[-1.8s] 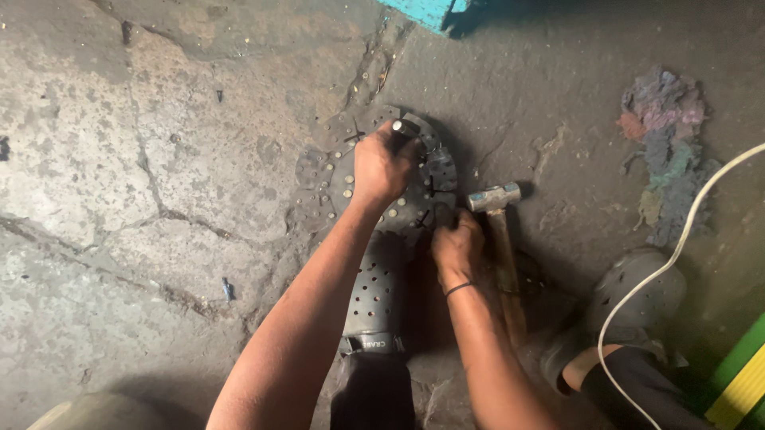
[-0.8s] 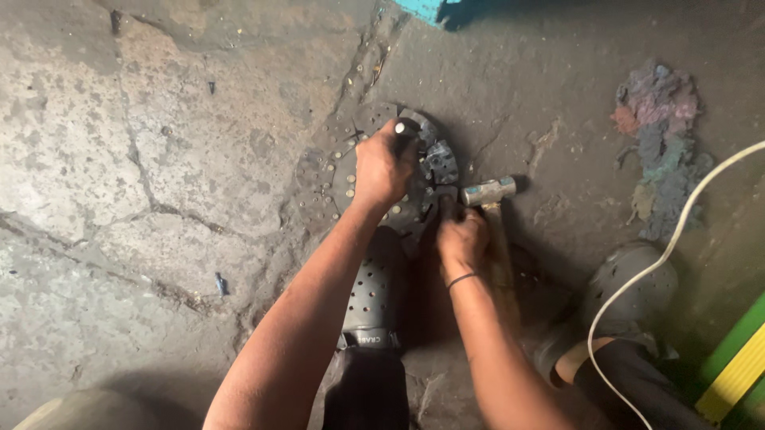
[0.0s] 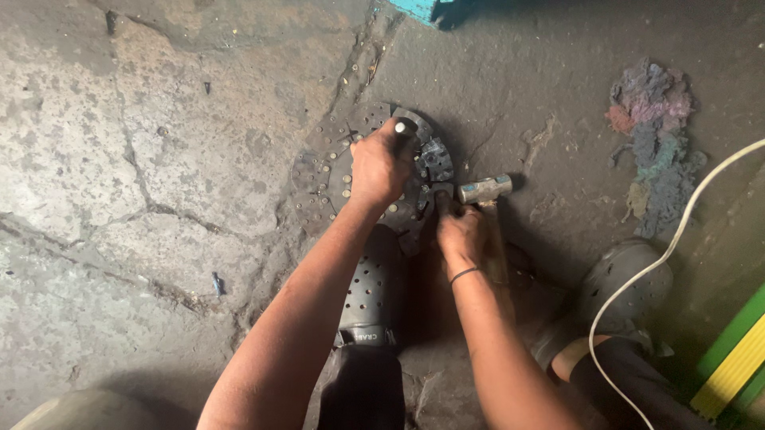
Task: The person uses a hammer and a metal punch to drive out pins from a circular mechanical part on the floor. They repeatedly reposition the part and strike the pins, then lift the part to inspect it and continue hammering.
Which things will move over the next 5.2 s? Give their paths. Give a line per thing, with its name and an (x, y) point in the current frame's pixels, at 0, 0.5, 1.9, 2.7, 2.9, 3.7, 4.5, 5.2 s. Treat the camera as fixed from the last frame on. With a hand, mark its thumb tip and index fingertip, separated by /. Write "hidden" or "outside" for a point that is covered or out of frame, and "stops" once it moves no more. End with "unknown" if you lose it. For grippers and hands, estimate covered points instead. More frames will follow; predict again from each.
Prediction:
wooden-handled hammer: (495, 240) (495, 240) (453, 170) (484, 209) (498, 231) (454, 188) (468, 209) (483, 190)
left hand: (415, 141)/(407, 131) (416, 144)/(408, 138) (411, 144)/(411, 124) (417, 133)/(408, 125) (417, 128)/(407, 124) (421, 147)/(415, 142) (394, 150)/(408, 117) (408, 133)/(401, 123)
right hand: (442, 194)/(447, 208) (430, 193)/(456, 209) (427, 159)/(452, 138) (488, 160)/(504, 153) (501, 178)/(503, 181) (436, 189)/(454, 159) (444, 205)/(460, 179) (459, 179)/(475, 177)

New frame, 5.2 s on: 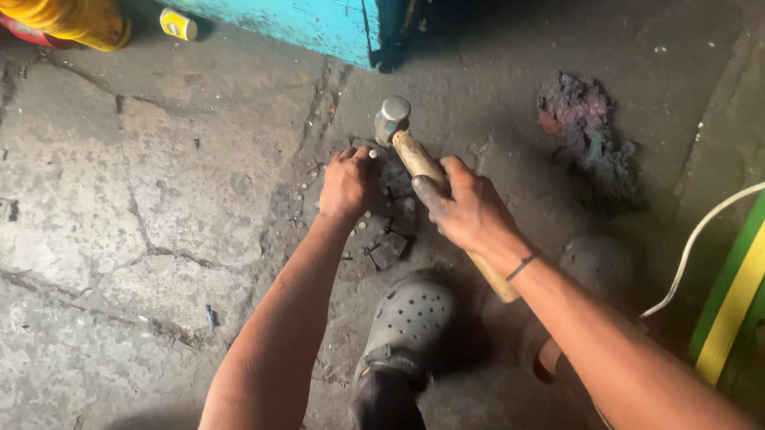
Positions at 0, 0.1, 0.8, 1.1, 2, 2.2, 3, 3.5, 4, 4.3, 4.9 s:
wooden-handled hammer: (435, 188) (427, 189) (426, 193) (428, 191) (440, 194) (440, 192) (423, 193) (424, 201) (422, 184) (420, 206) (420, 200)
right hand: (418, 187)/(436, 187) (411, 185)/(432, 170) (410, 191)/(427, 187) (413, 186)/(420, 181) (427, 181)/(428, 190) (426, 179)/(428, 189) (413, 189)/(430, 172) (417, 201)/(431, 185) (409, 189)/(418, 155) (412, 204)/(428, 192) (408, 197)/(429, 192)

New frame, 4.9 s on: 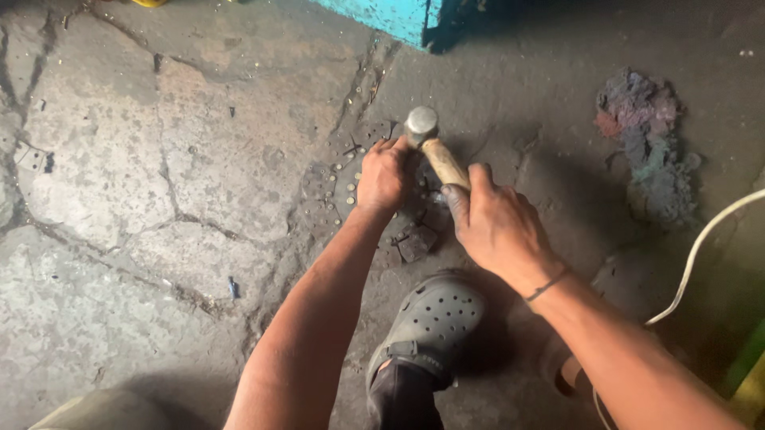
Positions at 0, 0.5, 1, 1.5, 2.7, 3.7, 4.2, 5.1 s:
wooden-handled hammer: (460, 192) (492, 183) (494, 169) (514, 161) (477, 196) (483, 197) (466, 190) (467, 189)
right hand: (448, 187)/(471, 185) (465, 177)/(483, 150) (482, 161)/(479, 141) (513, 165)/(502, 166) (472, 193)/(494, 198) (472, 179)/(477, 203) (459, 186)/(478, 195) (457, 175)/(481, 183)

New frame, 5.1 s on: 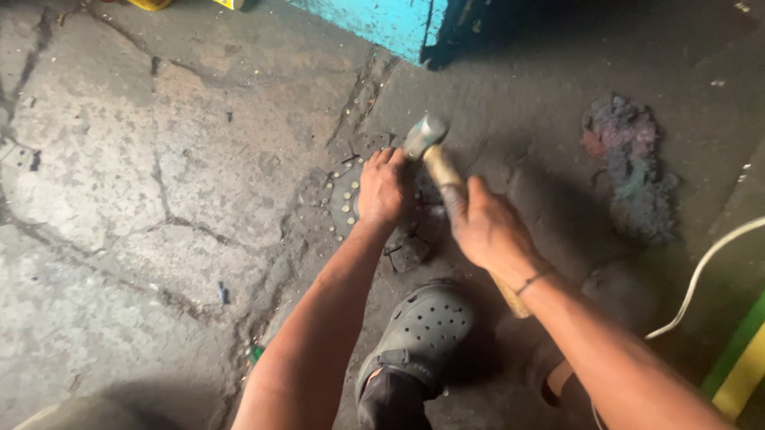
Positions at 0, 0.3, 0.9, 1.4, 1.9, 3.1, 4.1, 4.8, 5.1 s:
wooden-handled hammer: (458, 203) (480, 196) (453, 202) (460, 175) (464, 184) (455, 182) (465, 188) (449, 203) (448, 200)
right hand: (449, 190)/(471, 197) (477, 179)/(470, 202) (445, 201)/(464, 206) (456, 176)/(474, 187) (455, 181)/(478, 184) (450, 179)/(469, 186) (462, 189)/(470, 196) (441, 196)/(459, 202) (440, 195)/(456, 187)

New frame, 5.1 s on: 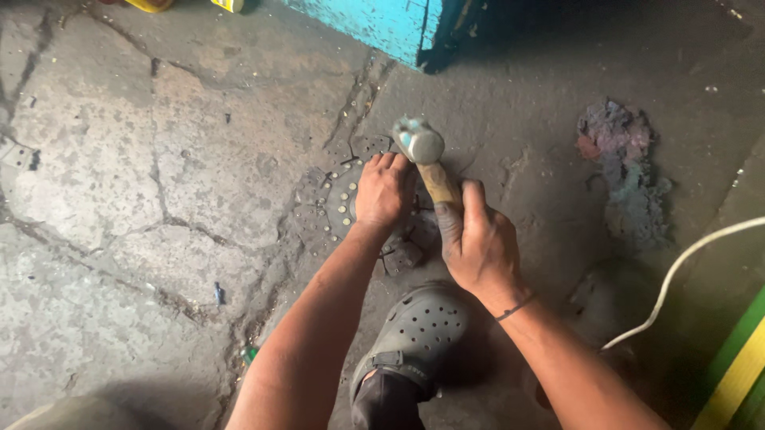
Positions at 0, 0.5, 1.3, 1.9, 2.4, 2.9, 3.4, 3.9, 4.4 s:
wooden-handled hammer: (449, 207) (448, 209) (454, 202) (516, 205) (498, 232) (459, 191) (447, 218) (447, 223) (448, 213)
round metal clutch disc: (379, 207) (379, 207) (379, 207) (379, 207) (368, 195) stops
left hand: (412, 173)/(407, 166) (412, 174)/(408, 163) (413, 173)/(406, 167) (367, 180)/(362, 158) (307, 172)/(298, 190) (311, 174)/(302, 198) stops
right hand: (441, 202)/(458, 193) (441, 207)/(459, 200) (451, 201)/(464, 199) (505, 203)/(524, 207) (483, 231)/(513, 224) (450, 192)/(459, 196) (434, 208)/(453, 210) (434, 209)/(452, 212) (439, 199)/(451, 209)

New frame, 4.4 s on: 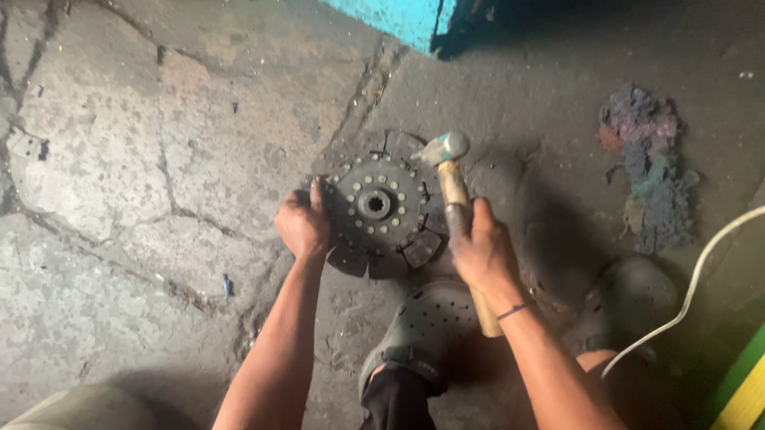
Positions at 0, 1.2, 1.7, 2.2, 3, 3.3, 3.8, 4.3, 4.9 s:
wooden-handled hammer: (461, 222) (499, 258) (481, 273) (450, 244) (470, 188) (462, 178) (455, 202) (503, 273) (566, 383)
round metal clutch disc: (377, 204) (347, 229) (365, 211) (326, 197) (323, 166) (346, 161) (364, 156) (426, 197) hidden
left hand: (317, 178)/(308, 203) (287, 216)/(299, 196) (358, 246)/(284, 195) (381, 271)/(367, 258) (338, 147)/(321, 132) (352, 150)/(341, 151) (368, 163)/(339, 164) (428, 213)/(415, 188) unknown
right hand: (453, 208)/(465, 217) (479, 273)/(483, 260) (444, 287)/(443, 250) (419, 264)/(422, 240) (443, 193)/(462, 190) (462, 158)/(458, 160) (421, 176)/(430, 177) (481, 234)/(519, 216) (585, 320)/(580, 343)

